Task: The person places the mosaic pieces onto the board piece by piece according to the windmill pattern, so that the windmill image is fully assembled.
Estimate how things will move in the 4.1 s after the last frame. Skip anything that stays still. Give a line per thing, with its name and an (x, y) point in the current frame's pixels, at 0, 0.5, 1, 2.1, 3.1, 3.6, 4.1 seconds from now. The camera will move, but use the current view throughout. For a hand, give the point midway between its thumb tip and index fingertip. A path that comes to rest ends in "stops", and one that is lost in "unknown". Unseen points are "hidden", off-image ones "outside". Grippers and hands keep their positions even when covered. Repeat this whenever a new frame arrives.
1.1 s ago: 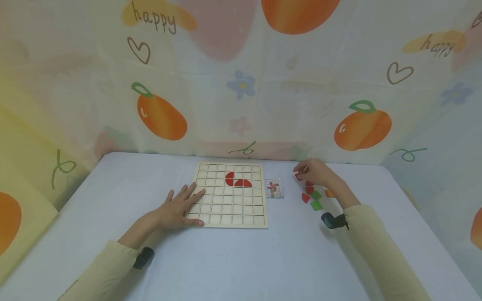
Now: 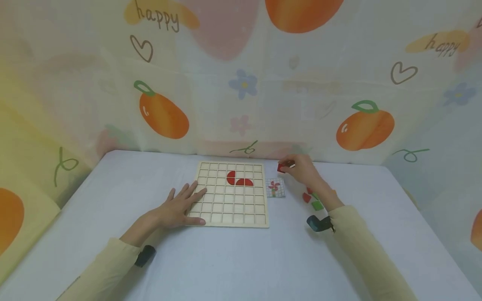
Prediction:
red quarter-circle mosaic piece: (281, 168) (269, 170) (256, 177) (240, 189) stops
right hand: (275, 167) (263, 169) (249, 175) (234, 186) (236, 184) (267, 173) (296, 175)

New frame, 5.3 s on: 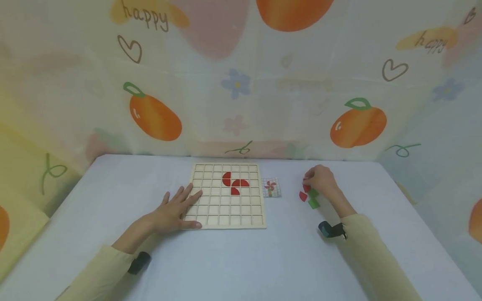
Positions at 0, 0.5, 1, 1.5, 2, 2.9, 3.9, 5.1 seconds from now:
red quarter-circle mosaic piece: (306, 181) (306, 181) (306, 180) (303, 178) (292, 174) (254, 188) (234, 199) (235, 199)
right hand: (300, 179) (300, 178) (300, 178) (298, 175) (287, 171) (250, 184) (231, 196) (232, 195)

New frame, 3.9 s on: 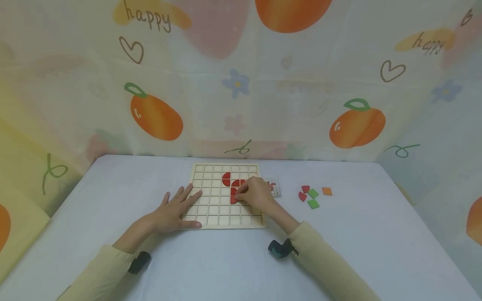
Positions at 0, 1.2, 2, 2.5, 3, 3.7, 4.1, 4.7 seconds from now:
red quarter-circle mosaic piece: (306, 189) (306, 189) (306, 189) (306, 189) (305, 189) (305, 189) (303, 186) (296, 179)
right hand: (231, 196) (232, 195) (268, 182) (291, 181) (301, 185) (301, 187) (298, 185) (292, 179)

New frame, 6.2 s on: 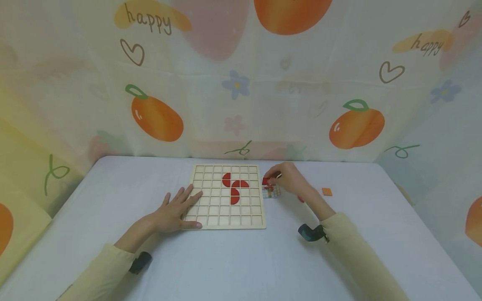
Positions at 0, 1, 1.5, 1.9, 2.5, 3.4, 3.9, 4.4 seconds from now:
red quarter-circle mosaic piece: (266, 181) (234, 189) (227, 192) stops
right hand: (262, 180) (230, 187) (223, 189) (221, 189) (220, 188) (228, 183) (253, 177) (276, 183)

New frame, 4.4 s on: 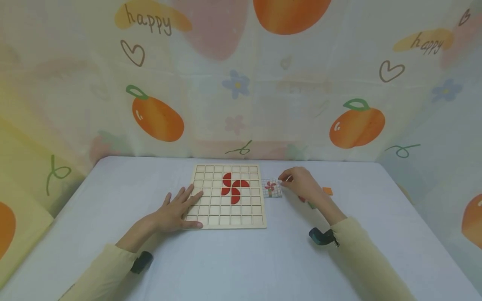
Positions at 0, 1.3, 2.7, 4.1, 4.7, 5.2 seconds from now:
red quarter-circle mosaic piece: (302, 199) (301, 197) (260, 183) (218, 186) (216, 190) (217, 191)
right hand: (276, 182) (293, 196) (254, 183) (213, 185) stops

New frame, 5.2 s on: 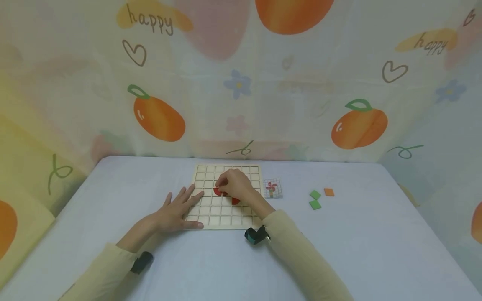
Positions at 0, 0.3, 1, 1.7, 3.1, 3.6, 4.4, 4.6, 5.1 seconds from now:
green mosaic piece: (315, 195) (315, 195) (315, 195) hidden (311, 194) (306, 193) (287, 185) (279, 187) (256, 189)
right hand: (213, 187) (222, 183) (258, 184) (284, 186) (308, 191) (302, 190) (282, 184) (274, 185) (251, 187)

